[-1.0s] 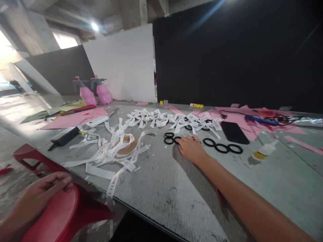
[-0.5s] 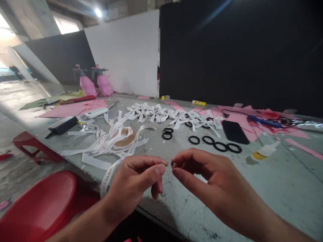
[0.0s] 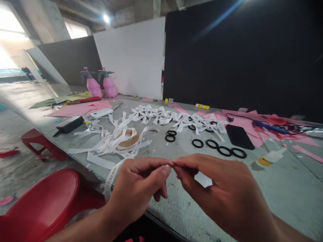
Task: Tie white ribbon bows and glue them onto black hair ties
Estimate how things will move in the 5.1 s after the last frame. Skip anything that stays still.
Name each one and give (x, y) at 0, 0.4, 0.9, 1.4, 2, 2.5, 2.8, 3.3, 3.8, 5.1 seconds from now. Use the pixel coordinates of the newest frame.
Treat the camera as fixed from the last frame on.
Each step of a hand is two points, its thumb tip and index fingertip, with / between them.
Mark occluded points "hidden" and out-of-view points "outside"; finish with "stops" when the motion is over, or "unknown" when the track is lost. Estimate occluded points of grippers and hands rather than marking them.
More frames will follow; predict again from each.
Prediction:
left hand: (169, 168)/(176, 167) (175, 175)/(186, 175) (186, 180)/(194, 183) (180, 175)/(186, 174) (181, 179)/(189, 181) (168, 187)/(170, 195) (163, 187)/(166, 193) (166, 165)/(167, 172) (164, 173)/(169, 177) (130, 148)/(131, 147)
right hand: (180, 169)/(170, 170) (191, 180)/(190, 192) (199, 180)/(203, 198) (216, 173)/(224, 186) (205, 185)/(215, 212) (177, 180)/(174, 195) (179, 172)/(179, 187) (176, 169)/(179, 169) (179, 173)/(181, 185) (229, 209)/(229, 217)

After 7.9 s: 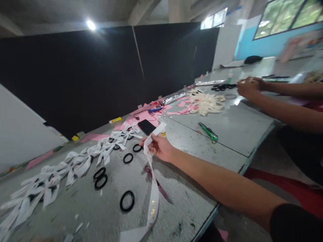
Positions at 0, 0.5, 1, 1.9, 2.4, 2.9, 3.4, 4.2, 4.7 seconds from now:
white ribbon strip with gold lettering: (153, 185) (143, 185) (135, 184) (138, 169) (136, 184) (143, 184) (133, 181) (132, 174) (133, 176)
right hand: (151, 135)/(148, 136) (151, 134)/(149, 135) (149, 137)/(147, 139) (146, 136)/(148, 138) (133, 165)/(135, 167) (132, 164)/(138, 165) (131, 172)/(136, 176) (132, 171)/(138, 175) (133, 169)/(139, 174)

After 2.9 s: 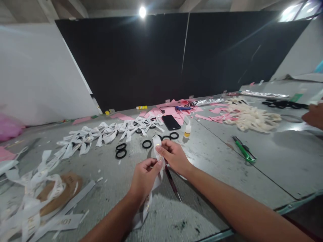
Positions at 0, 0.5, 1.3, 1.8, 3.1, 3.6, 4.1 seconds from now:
white ribbon strip with gold lettering: (159, 168) (151, 162) (152, 156) (153, 158) (150, 164) (146, 164) (155, 154)
left hand: (163, 161)/(162, 167) (151, 156)/(153, 164) (154, 157)/(155, 164) (153, 155)/(155, 158) (151, 155)/(151, 161) (145, 152)/(144, 157) (158, 161)/(157, 162)
right hand: (156, 147)/(159, 151) (152, 154)/(154, 159) (153, 154)/(156, 159) (155, 153)/(158, 158) (152, 155)/(156, 165) (147, 171)/(151, 172) (156, 148)/(158, 153)

